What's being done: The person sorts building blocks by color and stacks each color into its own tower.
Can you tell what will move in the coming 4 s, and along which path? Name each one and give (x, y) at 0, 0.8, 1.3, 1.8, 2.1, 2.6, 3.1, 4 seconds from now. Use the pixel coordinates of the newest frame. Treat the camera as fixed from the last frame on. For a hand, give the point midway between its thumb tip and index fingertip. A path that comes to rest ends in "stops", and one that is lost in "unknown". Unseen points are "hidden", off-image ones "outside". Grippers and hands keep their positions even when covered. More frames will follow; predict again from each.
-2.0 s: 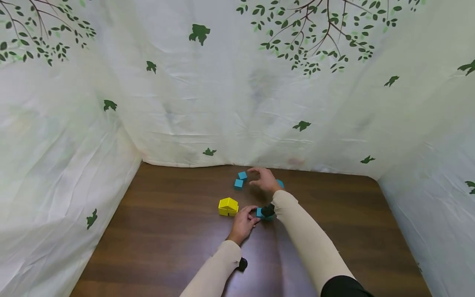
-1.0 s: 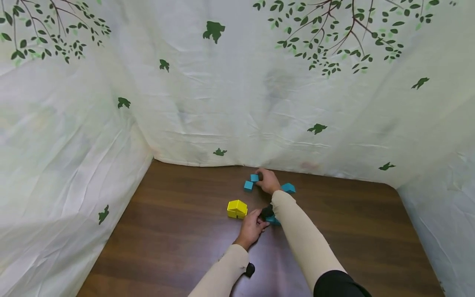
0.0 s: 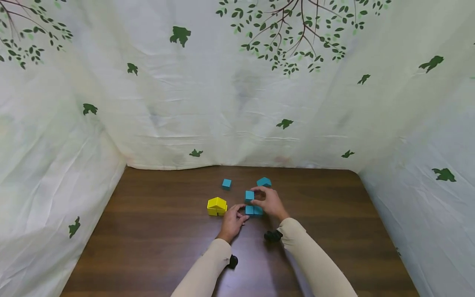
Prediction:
blue cube block: (249, 196) (250, 207) stops
right hand: (244, 195) (245, 206) (245, 206) (247, 202) (246, 187) (228, 179) (221, 184) (220, 186)

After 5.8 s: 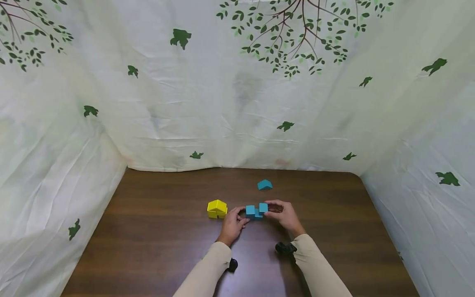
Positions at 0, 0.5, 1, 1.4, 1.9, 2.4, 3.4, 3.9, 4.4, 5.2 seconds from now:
blue triangular roof block: (265, 185) (265, 185) (265, 185) (265, 185) (265, 185) (264, 186) (267, 196) (259, 206) (255, 207) (254, 208)
right hand: (258, 207) (255, 209) (254, 209) (261, 208) (265, 190) (259, 186) (263, 195) (255, 204) (250, 205) (248, 206)

